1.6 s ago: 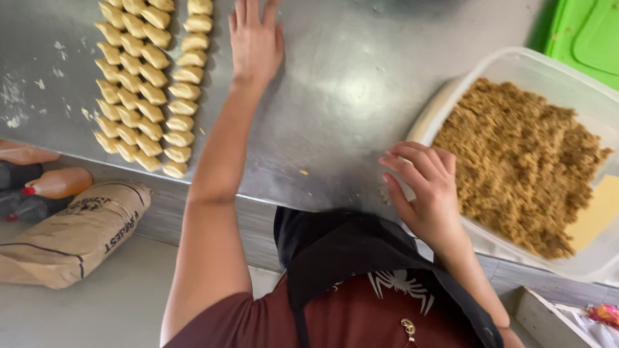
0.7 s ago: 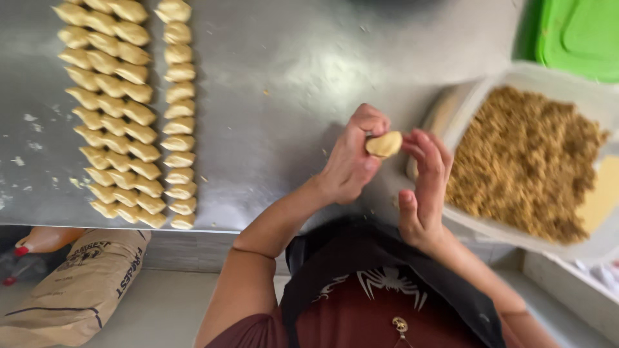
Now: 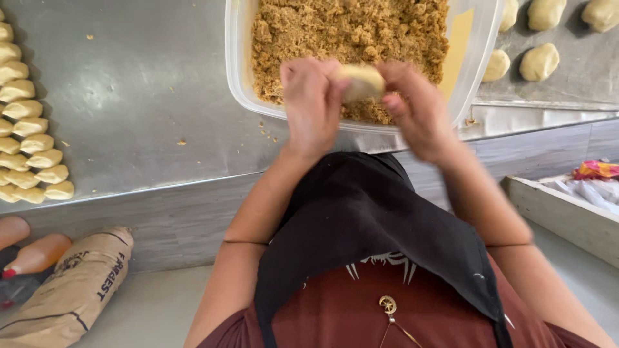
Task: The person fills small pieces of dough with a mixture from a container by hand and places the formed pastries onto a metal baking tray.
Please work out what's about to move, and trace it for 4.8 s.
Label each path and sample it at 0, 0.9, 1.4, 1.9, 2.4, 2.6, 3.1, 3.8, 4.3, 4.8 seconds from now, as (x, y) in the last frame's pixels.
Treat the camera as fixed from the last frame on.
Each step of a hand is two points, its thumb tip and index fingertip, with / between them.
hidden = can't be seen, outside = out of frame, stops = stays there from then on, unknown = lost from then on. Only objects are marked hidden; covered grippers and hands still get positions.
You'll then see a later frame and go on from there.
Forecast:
pale dough piece: (359, 82) (363, 66) (371, 61) (408, 54) (406, 38) (406, 43) (396, 12) (390, 42) (419, 49) (427, 54)
clump of brown filling: hidden (427, 118) (428, 94) (432, 49) (449, 47) (433, 48) (456, 36) (433, 40) (417, 43) (419, 58)
left hand: (346, 81)/(338, 75) (362, 57)/(349, 60) (375, 56)/(362, 50) (399, 49)/(407, 35) (418, 54)/(420, 21) (420, 57)/(422, 25) (392, 27)/outside (385, 36)/(395, 19) (413, 54)/(422, 22) (417, 65)/(437, 42)
right hand: (392, 99)/(389, 76) (442, 127)/(408, 125) (439, 97)/(415, 89) (435, 57)/(436, 32) (458, 45)/(452, 27) (437, 55)/(436, 31) (446, 47)/(454, 23) (406, 51)/(404, 5) (440, 47)/(426, 23) (431, 55)/(444, 42)

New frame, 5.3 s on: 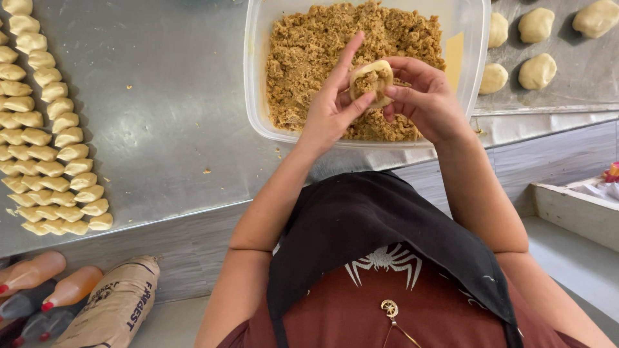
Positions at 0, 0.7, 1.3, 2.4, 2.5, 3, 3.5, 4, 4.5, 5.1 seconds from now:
pale dough piece: (371, 83) (373, 95) (346, 94) (169, 154) (173, 151) (196, 147) (198, 150) (193, 147) (289, 191) (604, 175)
clump of brown filling: (369, 84) (372, 103) (347, 98) hidden hidden hidden hidden hidden hidden hidden
left hand: (372, 97)/(359, 45) (361, 98)/(375, 77) (351, 120)/(348, 68) (195, 149)/(193, 144) (196, 145)/(195, 141) (215, 148)/(209, 137) (214, 150)/(209, 145) (210, 147)/(203, 137) (283, 190)/(272, 159) (531, 178)/(528, 161)
right hand: (391, 87)/(383, 63) (377, 91)/(387, 88) (351, 93)/(366, 76) (204, 162)/(184, 153) (204, 164)/(182, 153) (224, 140)/(218, 141) (222, 146)/(210, 147) (218, 171)/(196, 150) (295, 191)/(299, 165) (546, 186)/(559, 163)

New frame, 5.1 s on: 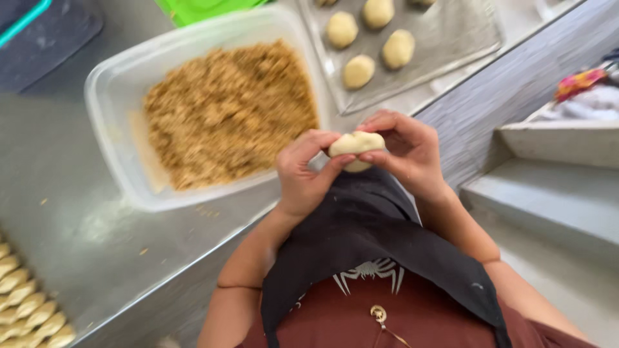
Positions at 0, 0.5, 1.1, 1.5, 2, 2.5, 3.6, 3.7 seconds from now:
pale dough piece: (356, 148) (456, 97) (466, 53) (432, 64) (470, 27) stops
metal baking tray with pastries: (401, 34) (401, 34) (401, 34) (401, 34) outside outside outside outside
left hand: (352, 158)/(343, 143) (465, 86)/(454, 75) (429, 56)/(415, 40) (350, 77)/(334, 68) (359, 72)/(343, 66) (373, 57)/(356, 56) (353, 91)/(341, 80) (359, 93)/(347, 81)
right hand: (364, 161)/(364, 136) (474, 90)/(472, 70) (473, 52)/(489, 37) (441, 58)/(453, 43) (497, 19)/(511, 7) outside (436, 12)/outside (463, 9)/outside

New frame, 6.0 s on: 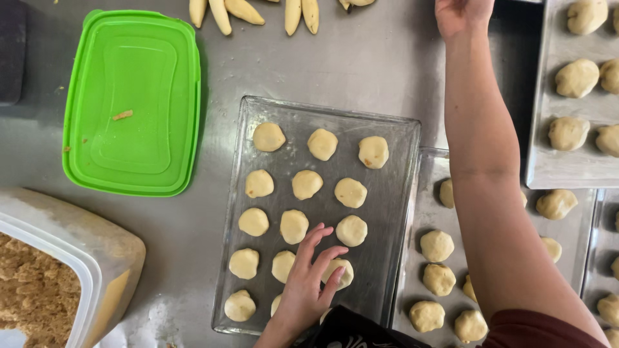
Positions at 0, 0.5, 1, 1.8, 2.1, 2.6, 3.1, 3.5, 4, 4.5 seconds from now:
left hand: (342, 269)/(344, 253) (311, 292)/(315, 274) (288, 339)/(293, 322) outside outside outside outside outside outside outside

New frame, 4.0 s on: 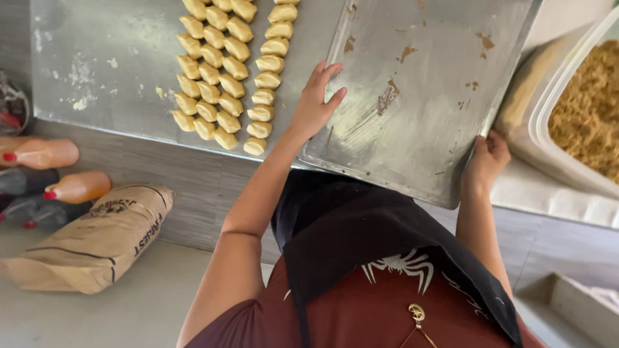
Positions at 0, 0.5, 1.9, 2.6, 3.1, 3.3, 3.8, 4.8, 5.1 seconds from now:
pale dough piece: (255, 146) (255, 146) (514, 160) (585, 103) (593, 108) (584, 104) (601, 100) (615, 109) outside
clump of brown filling: hidden hidden hidden (603, 127) outside outside outside outside outside
left hand: (345, 91)/(339, 64) (258, 133)/(251, 121) (511, 153)/(519, 147) (601, 112)/(593, 100) (610, 103)/(608, 94) (609, 91)/(616, 92) (614, 87)/outside outside outside
right hand: (479, 137)/(483, 130) (448, 129)/(440, 122) (555, 165)/(554, 159) (600, 139)/(601, 118) outside outside outside outside outside

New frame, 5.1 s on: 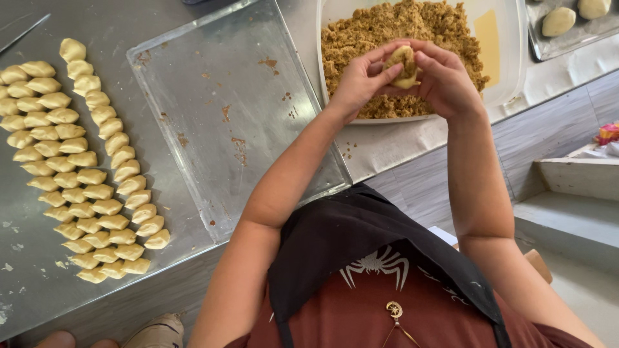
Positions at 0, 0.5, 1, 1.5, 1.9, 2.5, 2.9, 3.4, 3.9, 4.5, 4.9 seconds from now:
pale dough piece: (403, 67) (403, 77) (402, 76) (405, 63) (409, 74) (399, 67) (408, 65) (385, 160) stops
clump of brown filling: (408, 64) (404, 75) (400, 77) (406, 61) hidden hidden hidden hidden hidden hidden hidden
left hand: (401, 69)/(406, 45) (405, 76)/(410, 57) (395, 72)/(405, 59) (410, 86)/(409, 42) (412, 76)/(417, 59) (404, 73)/(398, 66) (401, 77)/(406, 50) (382, 170)/(391, 147) (375, 163)/(375, 151) (381, 160)/(379, 154) (377, 164)/(378, 159)
right hand: (418, 57)/(402, 42) (406, 73)/(402, 57) (403, 71)/(400, 58) (411, 85)/(414, 46) (415, 77)/(420, 64) (402, 88)/(401, 63) (394, 94)/(397, 68) (392, 166)/(387, 160) (391, 164)/(391, 146) (390, 167)/(390, 158) (387, 166)/(388, 161)

